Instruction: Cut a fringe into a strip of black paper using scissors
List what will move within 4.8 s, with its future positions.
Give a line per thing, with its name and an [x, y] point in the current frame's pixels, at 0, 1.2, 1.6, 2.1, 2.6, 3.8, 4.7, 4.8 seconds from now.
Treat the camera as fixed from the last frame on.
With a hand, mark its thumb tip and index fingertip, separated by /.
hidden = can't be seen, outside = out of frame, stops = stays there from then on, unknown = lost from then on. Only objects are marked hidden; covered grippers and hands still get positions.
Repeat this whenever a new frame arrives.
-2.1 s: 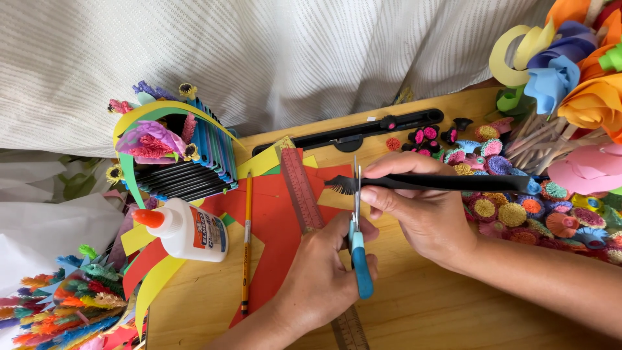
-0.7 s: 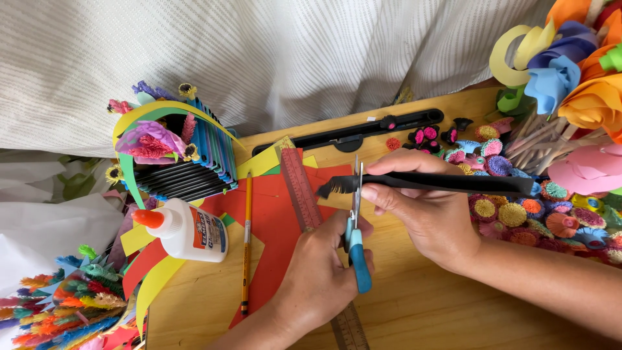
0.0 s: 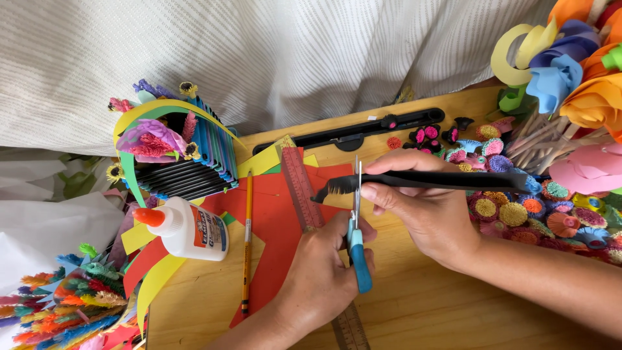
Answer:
black paper strip: [424, 179] [418, 179] [418, 179] [418, 179] [416, 181] [416, 182] [413, 181] [411, 178]

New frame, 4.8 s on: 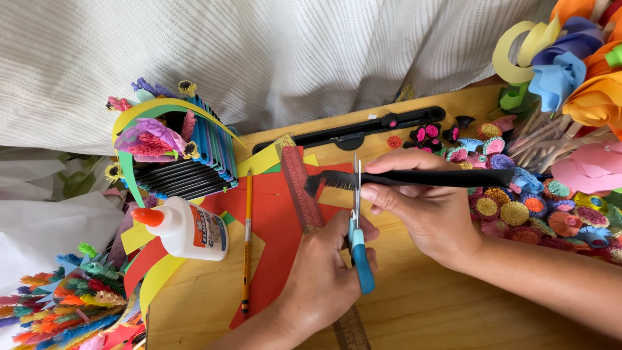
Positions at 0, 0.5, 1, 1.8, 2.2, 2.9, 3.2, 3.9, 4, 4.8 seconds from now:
blue-handled scissors: [357, 226] [356, 224] [353, 224] [264, 179] [282, 183] [264, 178] [265, 180] [258, 176] [259, 175] [302, 189]
black paper strip: [411, 177] [415, 177] [418, 156] [409, 170] [409, 173] [392, 174] [394, 182] [390, 176] [389, 175] [375, 190]
left hand: [371, 255]/[370, 233] [369, 252]/[369, 234] [369, 261]/[356, 241] [314, 208]/[306, 174] [323, 231]/[317, 191] [305, 214]/[287, 183] [302, 206]/[281, 174] [303, 209]/[280, 178] [302, 209]/[279, 177] [332, 219]/[313, 187]
right hand: [367, 193]/[372, 172] [370, 193]/[375, 170] [385, 170]/[388, 146] [384, 187]/[367, 177] [383, 184]/[366, 177] [381, 186]/[367, 175] [376, 194]/[360, 184] [377, 182]/[366, 172] [377, 181]/[366, 171] [361, 202]/[350, 195]

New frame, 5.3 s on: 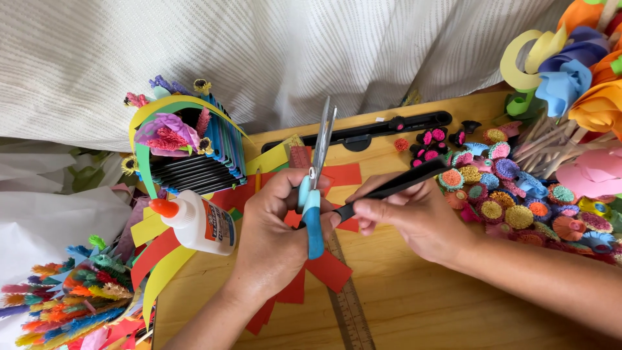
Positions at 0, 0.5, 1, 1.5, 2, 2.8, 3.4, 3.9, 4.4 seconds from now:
blue-handled scissors: [313, 183] [296, 175] [313, 182] [341, 212] [358, 221] [359, 220] stops
black paper strip: [381, 192] [368, 187] [395, 198] [433, 143] [424, 167] [411, 176] stops
left hand: [339, 219]/[327, 186] [322, 214]/[314, 181] [342, 214]/[324, 181] [370, 250]/[351, 230] [374, 255]/[363, 234] [378, 251]/[364, 232] [377, 245]/[362, 239] [378, 254]/[366, 236] [377, 256]/[368, 235]
right hand: [360, 210]/[356, 209] [429, 139]/[368, 172] [353, 212]/[347, 205] [399, 145]/[400, 128] [388, 172]/[391, 154] [380, 185]/[384, 166] stops

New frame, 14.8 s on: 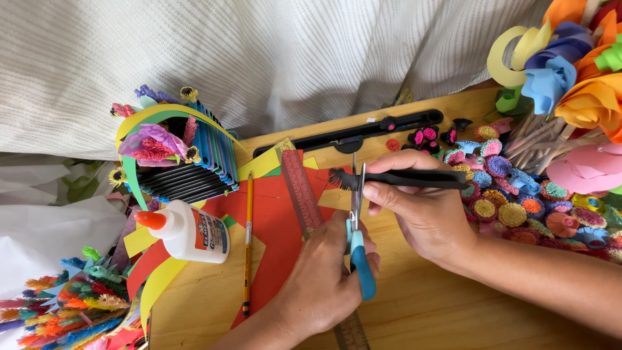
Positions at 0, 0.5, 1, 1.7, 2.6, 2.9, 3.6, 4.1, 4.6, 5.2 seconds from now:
blue-handled scissors: [356, 227] [356, 229] [356, 227] [356, 228] [356, 227] [357, 228] [356, 229] [356, 228] [357, 227] [343, 229]
black paper strip: [397, 178] [396, 180] [396, 177] [395, 176] [393, 177] [393, 176] [389, 177] [390, 176] [392, 177] [403, 142]
left hand: [372, 257]/[368, 236] [376, 256]/[370, 245] [370, 250]/[360, 244] [375, 254]/[368, 245] [371, 250]/[362, 240] [372, 251]/[363, 246] [374, 259]/[367, 244] [373, 260]/[368, 241] [376, 258]/[364, 241] [360, 275]/[346, 241]
right hand: [369, 192]/[373, 171] [368, 193]/[373, 174] [366, 190]/[371, 169] [367, 191]/[370, 171] [368, 190]/[373, 169] [367, 189]/[370, 168] [369, 191]/[373, 172] [368, 190]/[372, 172] [373, 184]/[373, 172] [390, 142]/[392, 132]

